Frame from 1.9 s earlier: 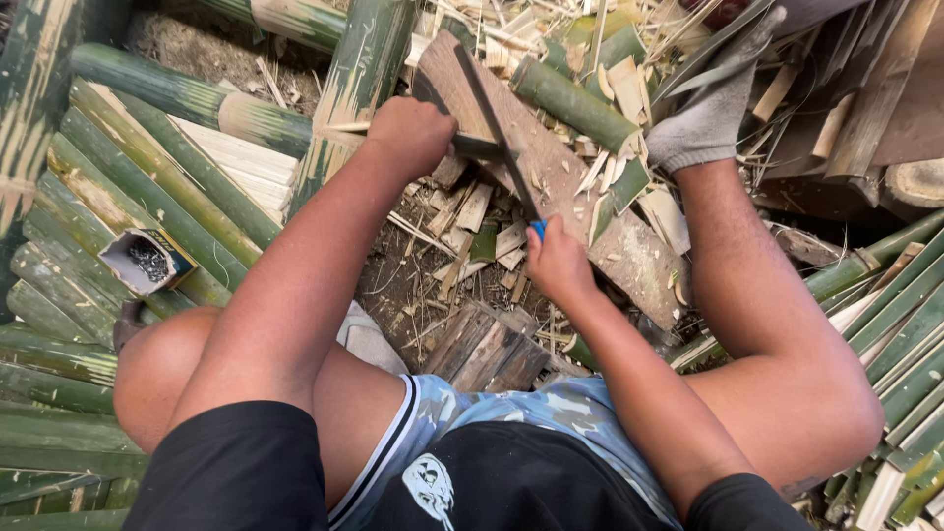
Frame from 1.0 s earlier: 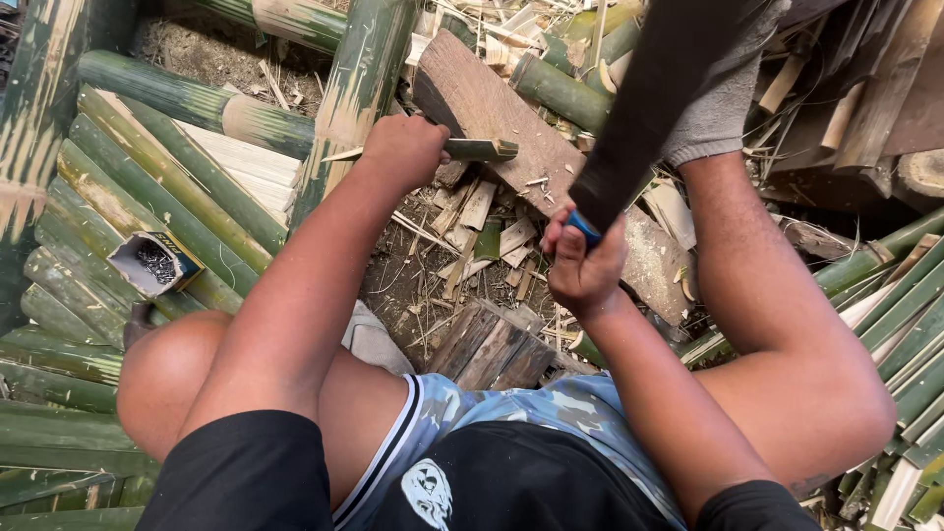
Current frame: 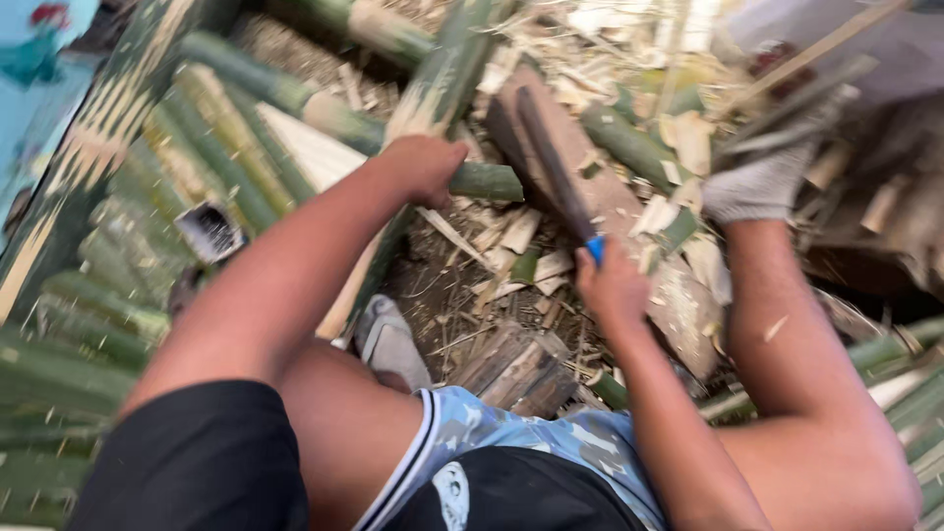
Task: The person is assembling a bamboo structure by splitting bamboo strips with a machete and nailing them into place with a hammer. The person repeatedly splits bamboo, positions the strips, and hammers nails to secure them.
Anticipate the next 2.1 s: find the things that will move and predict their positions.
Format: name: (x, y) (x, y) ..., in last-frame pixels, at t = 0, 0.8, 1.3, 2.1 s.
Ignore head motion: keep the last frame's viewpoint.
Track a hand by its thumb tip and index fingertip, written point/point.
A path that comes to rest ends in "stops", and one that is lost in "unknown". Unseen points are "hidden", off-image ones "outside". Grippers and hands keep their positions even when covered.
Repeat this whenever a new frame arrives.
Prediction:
machete with blue handle: (558, 177) (548, 138) stops
long green bamboo slat: (465, 178) (322, 153) (325, 166) (321, 178)
left hand: (440, 205)/(452, 163) (329, 174)/(280, 125) (323, 181)/(281, 132) (310, 175)/(268, 132)
right hand: (583, 256)/(609, 243) (360, 203)/(363, 167) (354, 213)/(360, 181) (348, 194)/(339, 167)

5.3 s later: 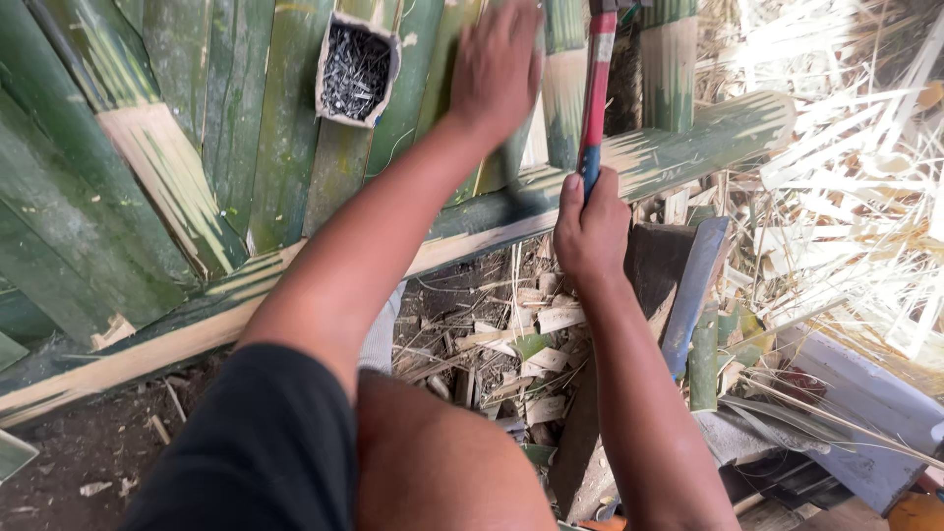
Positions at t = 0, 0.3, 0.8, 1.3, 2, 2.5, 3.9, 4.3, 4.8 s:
claw hammer with red handle: (597, 89) (576, 64) (609, 66) (575, 77) (537, 239) (548, 242) (569, 222) (605, 242) (527, 237)
long green bamboo slat: (516, 133) (531, 33) (521, 19) (526, 21) (520, 81) stops
left hand: (536, 60)/(535, 20) (536, 119)/(540, 62) (532, 113)/(536, 52) (535, 110)/(538, 56) (362, 44)/(364, 25) (483, 145)/(490, 127) (492, 174)/(494, 169) (467, 178)/(499, 141) (465, 182)/(496, 138)
right hand: (573, 178)/(585, 180) (557, 145)/(574, 151) (572, 138)/(583, 137) (554, 156)/(569, 166) (520, 311)/(527, 322) (545, 313)/(558, 321) (544, 309)/(554, 322) (558, 318)/(562, 315) (516, 301)/(528, 305)

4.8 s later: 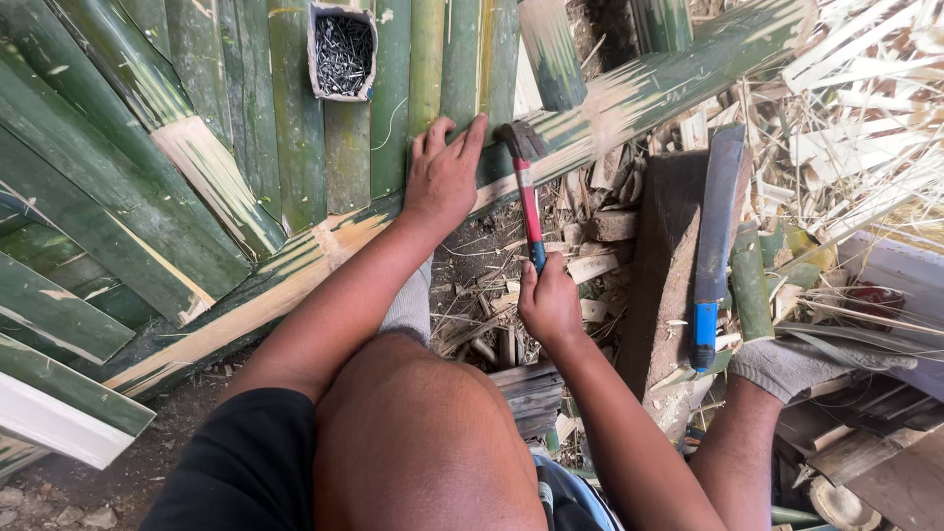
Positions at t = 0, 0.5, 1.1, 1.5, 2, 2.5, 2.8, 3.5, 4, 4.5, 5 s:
machete with blue handle: (714, 243) (714, 243) (714, 243) (714, 243) (714, 243) (701, 257) (700, 305) (709, 288) outside outside outside
claw hammer with red handle: (528, 204) (541, 204) (508, 126) (547, 151) (510, 181) stops
short green bamboo piece: (751, 283) (751, 283) (751, 283) (755, 318) (740, 391) (649, 316) (651, 312) (662, 310) (678, 304) (673, 305) (670, 302)
left hand: (462, 164)/(482, 117) (462, 164)/(471, 113) (508, 170)/(530, 139) (554, 178)/(569, 159) (754, 352)/(800, 344) (671, 337)/(666, 321) (676, 323)/(662, 343) (688, 321)/(654, 334) (699, 340)/(650, 326) (685, 349)/(647, 322) (681, 349)/(646, 315)
right hand: (531, 266)/(545, 269) (526, 262)/(534, 259) (524, 260)/(537, 233) (750, 359)/(779, 365) (764, 420)/(775, 410) (701, 363)/(737, 361) (704, 376)/(690, 374) (675, 372)/(649, 368) (694, 512)/(692, 449) (710, 484)/(696, 434) (713, 497)/(701, 445)

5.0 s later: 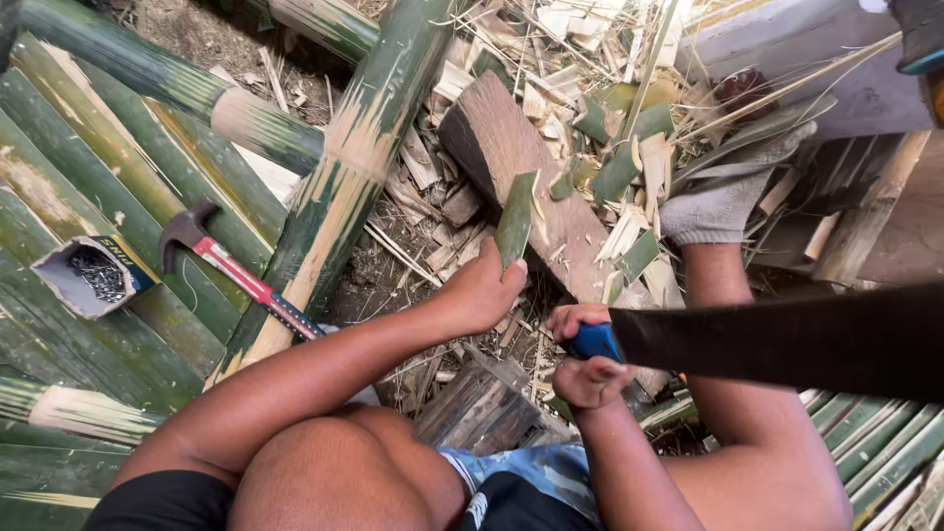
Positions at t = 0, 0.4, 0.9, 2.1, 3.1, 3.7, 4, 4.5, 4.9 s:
machete with blue handle: (767, 339) (634, 201) (601, 188) (582, 210) (627, 201) (536, 172) (486, 149) (348, 87) (339, 55)
short green bamboo piece: (513, 224) (515, 235) (512, 242) (516, 236) (508, 244) (415, 218) (286, 205) (235, 187) (220, 177)
left hand: (519, 264)/(489, 255) (509, 287)/(475, 247) (503, 289)/(475, 242) (520, 264)/(509, 253) (504, 288)/(469, 245) (430, 264)/(395, 221) (373, 246)/(299, 228) (360, 252)/(318, 213) (351, 252)/(310, 217)
right hand: (610, 372)/(587, 331) (575, 323)/(558, 306) (560, 311)/(544, 300) (553, 331)/(541, 320) (562, 323)/(547, 307) (549, 255)/(577, 244) (507, 241)/(525, 230) (431, 168)/(432, 130) (407, 93)/(404, 75)

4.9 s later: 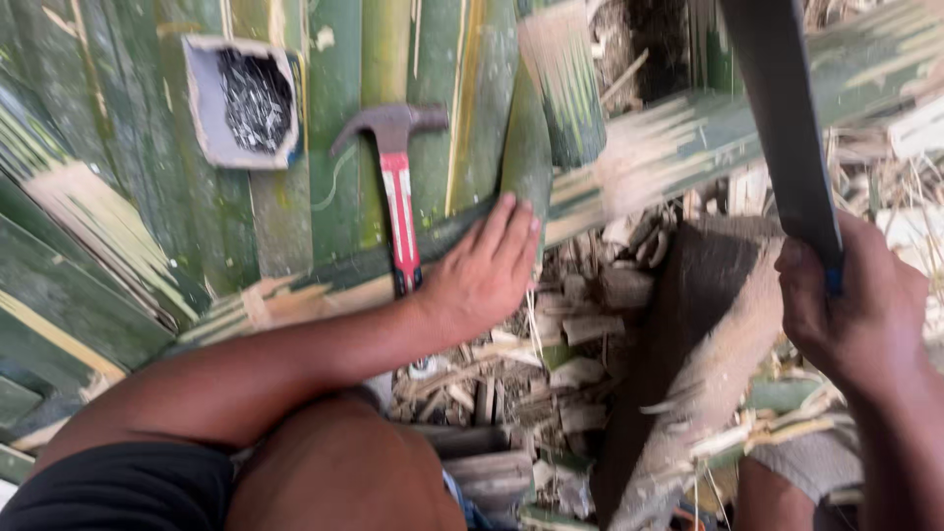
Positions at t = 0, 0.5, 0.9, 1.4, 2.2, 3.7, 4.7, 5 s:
machete with blue handle: (782, 125) (706, 171) (707, 174) (677, 169) (686, 364) outside (805, 416) (713, 338)
short green bamboo piece: (527, 155) (527, 155) (527, 154) (524, 160) (640, 260) (683, 349) (678, 407) (679, 347)
left hand: (530, 286)/(530, 221) (526, 267)/(532, 220) (523, 263)/(528, 216) (523, 262)/(527, 219) (601, 240)/(605, 218) (649, 341)/(628, 352) (651, 304)/(624, 349) (643, 332)/(621, 353)
right hand: (791, 245)/(810, 222) (817, 167)/(822, 160) (818, 168)/(830, 164) (825, 121)/(847, 110) (610, 415)/(618, 415) (686, 511)/(700, 493) (628, 424)/(634, 421) (611, 393)/(619, 397)

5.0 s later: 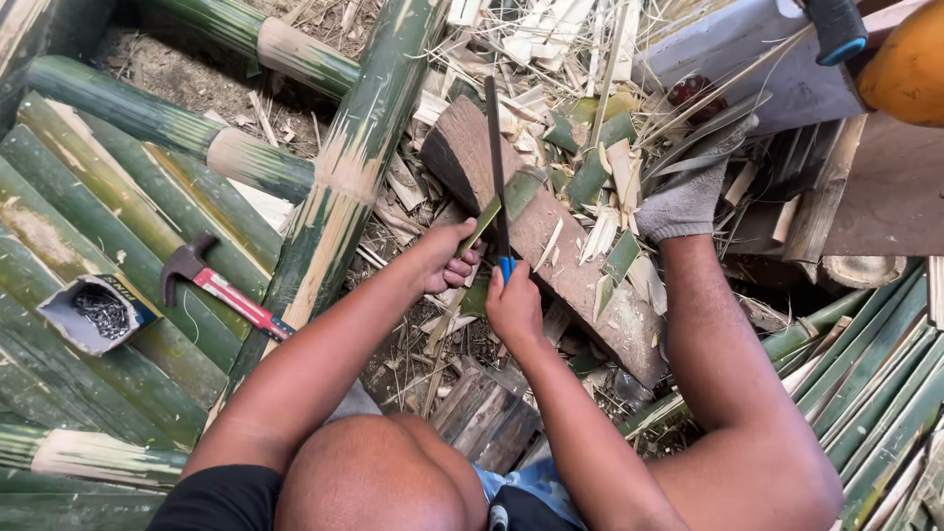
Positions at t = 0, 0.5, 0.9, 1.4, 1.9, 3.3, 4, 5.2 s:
machete with blue handle: (499, 184) (515, 208) (530, 188) (538, 185) (517, 192) (511, 197) (520, 171) (494, 167)
claw hammer with red handle: (233, 298) (233, 298) (233, 298) (233, 298) (233, 298) (233, 298) (233, 298) (276, 306)
short green bamboo piece: (499, 209) (479, 217) (488, 205) (493, 214) (483, 207) (485, 210) (301, 209) (274, 210)
left hand: (474, 226)/(477, 249) (471, 225)/(466, 228) (463, 213)/(464, 209) (466, 214)/(465, 213) (465, 218)/(465, 214) (476, 219)/(464, 217) (281, 204)/(286, 175) (184, 253)/(174, 241)
right hand: (498, 275)/(514, 274) (515, 294)/(522, 295) (548, 296)/(558, 277) (551, 296)/(560, 290) (534, 284)/(547, 284) (522, 282)/(540, 280) (535, 216)/(546, 190) (339, 366)/(332, 313)

